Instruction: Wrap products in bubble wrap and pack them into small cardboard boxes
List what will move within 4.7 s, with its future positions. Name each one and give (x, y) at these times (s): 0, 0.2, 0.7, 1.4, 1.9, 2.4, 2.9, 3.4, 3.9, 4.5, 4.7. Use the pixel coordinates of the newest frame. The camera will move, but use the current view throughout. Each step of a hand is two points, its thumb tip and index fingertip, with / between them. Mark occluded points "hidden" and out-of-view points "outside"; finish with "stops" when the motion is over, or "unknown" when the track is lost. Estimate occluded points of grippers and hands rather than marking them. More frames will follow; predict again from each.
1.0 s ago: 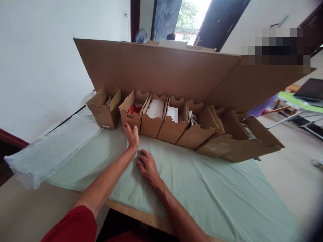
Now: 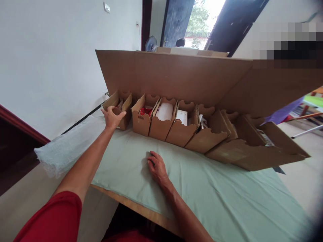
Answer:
small cardboard box with red and white packets: (119, 110) (118, 109) (118, 109) (122, 133) (131, 143) (173, 149) (189, 150) stops
small clear bubble wrap sheet: (77, 140) (77, 140) (77, 140) (77, 140) (77, 140) (77, 140) (77, 140) (75, 144) (113, 151) (164, 192) (163, 194)
left hand: (124, 113)/(115, 107) (111, 114)/(107, 101) (111, 111)/(111, 110) (131, 138)/(132, 141) (105, 128)/(110, 127) unknown
right hand: (149, 161)/(146, 160) (149, 161)/(145, 160) (149, 161)/(145, 160) (149, 160)/(147, 157) (139, 171)/(151, 151) (176, 166)/(181, 155) (192, 171)/(202, 164) (190, 181)/(195, 173) (191, 185)/(195, 177) (204, 205)/(210, 192) (204, 204)/(211, 190)

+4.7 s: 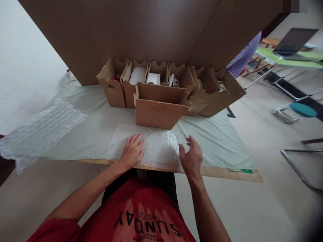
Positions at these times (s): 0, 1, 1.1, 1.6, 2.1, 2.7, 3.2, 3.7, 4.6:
small clear bubble wrap sheet: (146, 146) (146, 146) (145, 146) (156, 147) (152, 144) (154, 143) (152, 143) (153, 144) (151, 143)
left hand: (144, 148)/(147, 140) (127, 166)/(134, 154) (126, 166)/(133, 155) (122, 148)/(123, 150) (121, 140)/(122, 140) (123, 137)/(122, 131) (157, 155)/(162, 147) (158, 159)/(160, 148) (161, 161)/(163, 152)
right hand: (177, 143)/(182, 133) (177, 170)/(172, 162) (179, 169)/(173, 165) (190, 151)/(187, 157) (183, 151)/(183, 154) (184, 150)/(188, 148) (185, 151)/(188, 146) (165, 150)/(161, 143) (180, 152)/(185, 151)

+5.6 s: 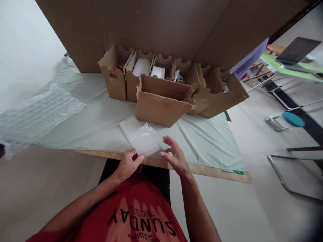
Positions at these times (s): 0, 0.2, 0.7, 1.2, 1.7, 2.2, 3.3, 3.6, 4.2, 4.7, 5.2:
small clear bubble wrap sheet: (141, 136) (141, 136) (139, 138) (139, 137) (137, 133) (138, 136) (135, 140) (135, 142) (134, 143) (134, 140) (133, 138)
left hand: (143, 155)/(144, 157) (142, 153)/(144, 155) (135, 146)/(133, 150) (138, 147)/(140, 140) (142, 150)/(142, 139) (142, 150)/(142, 139) (123, 154)/(128, 146) (127, 140)/(124, 143) (125, 140)/(124, 142) (129, 157)/(132, 145) (126, 143)/(126, 138)
right hand: (161, 151)/(166, 136) (151, 149)/(152, 136) (147, 144)/(148, 147) (146, 142)/(146, 145) (140, 138)/(134, 133) (153, 158)/(143, 148) (147, 152)/(139, 150) (147, 156)/(139, 154) (145, 156)/(139, 153) (142, 151)/(138, 150) (139, 143)/(139, 134)

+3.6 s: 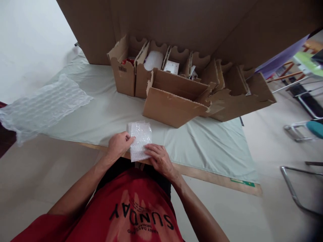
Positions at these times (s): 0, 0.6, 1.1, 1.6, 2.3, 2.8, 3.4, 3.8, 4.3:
small clear bubble wrap sheet: (140, 141) (139, 142) (139, 139) (139, 136) (137, 139) (138, 137) (138, 149) (155, 143) (240, 67)
left hand: (132, 138)/(129, 141) (130, 138)/(129, 140) (133, 156)/(137, 144) (131, 142)/(131, 136) (133, 147)/(135, 142) (132, 136)/(130, 129) (137, 149)/(141, 132) (156, 148)/(153, 149) (175, 99)/(184, 91)
right hand: (152, 156)/(143, 154) (150, 156)/(143, 152) (147, 151)/(142, 150) (145, 143)/(144, 133) (142, 145)/(139, 143) (139, 138)/(141, 133) (140, 153)/(142, 138) (157, 146)/(156, 139) (253, 67)/(258, 63)

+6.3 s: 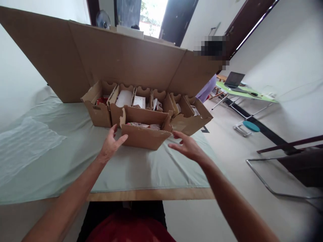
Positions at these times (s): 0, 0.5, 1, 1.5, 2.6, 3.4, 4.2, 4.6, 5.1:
small cardboard box with red and white packets: (145, 128) (146, 129) (142, 136) (148, 131) (149, 133) (131, 146) (133, 131) (139, 134) (106, 149)
left hand: (126, 135)/(119, 125) (117, 126)/(126, 122) (109, 136)/(121, 130) (106, 126)/(120, 121) (99, 123)/(113, 115) (99, 146)/(111, 140) (98, 130)/(109, 126) (98, 137)/(110, 130) (89, 182)/(71, 155)
right hand: (169, 145)/(171, 134) (166, 132)/(165, 124) (168, 140)/(162, 131) (182, 137)/(174, 123) (183, 134)/(173, 118) (157, 146)/(152, 137) (162, 139)/(157, 128) (166, 141)/(161, 129) (136, 143)/(132, 135)

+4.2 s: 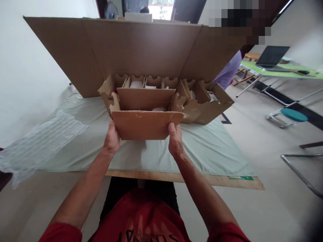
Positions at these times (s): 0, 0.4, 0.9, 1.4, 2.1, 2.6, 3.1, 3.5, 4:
small cardboard box with red and white packets: (146, 116) (152, 117) (122, 132) (90, 132) (81, 98) (91, 93) stops
left hand: (115, 116)/(125, 113) (116, 121)/(125, 117) (110, 160)/(96, 138) unknown
right hand: (174, 124)/(170, 115) (179, 126)/(174, 115) (149, 129)/(145, 123) (117, 129)/(120, 116) (124, 139)/(125, 126) (134, 144)/(133, 135) (133, 145)/(132, 137) (131, 149)/(129, 140) (130, 155)/(127, 148)

